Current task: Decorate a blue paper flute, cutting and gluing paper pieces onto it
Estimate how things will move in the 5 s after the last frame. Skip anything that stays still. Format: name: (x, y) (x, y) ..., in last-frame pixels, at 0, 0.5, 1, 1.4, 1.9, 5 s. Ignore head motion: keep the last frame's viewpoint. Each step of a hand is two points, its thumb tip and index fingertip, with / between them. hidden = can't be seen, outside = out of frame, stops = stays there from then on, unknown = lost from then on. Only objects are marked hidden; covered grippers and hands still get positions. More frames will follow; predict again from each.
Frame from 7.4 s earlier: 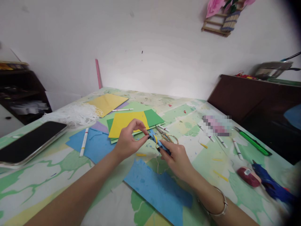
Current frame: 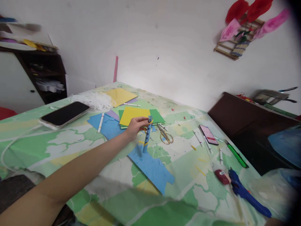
blue paper flute with black dots: (148, 134) (149, 138) (152, 147) (153, 147) (157, 152) hidden
white marker with purple tip: (198, 138) (198, 138) (198, 138) (198, 138) (188, 128) (175, 132)
left hand: (151, 122)/(150, 120) (152, 125)/(150, 123) (155, 133)/(151, 128) (157, 133)/(153, 129) (156, 138)/(153, 135) unknown

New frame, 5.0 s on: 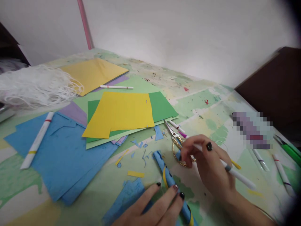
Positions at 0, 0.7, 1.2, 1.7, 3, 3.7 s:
white marker with purple tip: (219, 163) (199, 150) (184, 147) (182, 148) stops
right hand: (199, 146)/(186, 154) (179, 143)/(178, 142) (169, 142)/(178, 151) (166, 144)/(174, 153) stops

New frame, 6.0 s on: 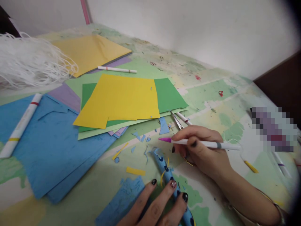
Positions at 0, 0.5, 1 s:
white marker with purple tip: (201, 144) (208, 161) (207, 160)
right hand: (182, 139)/(175, 140) (175, 153)/(185, 157) (173, 154)/(184, 158)

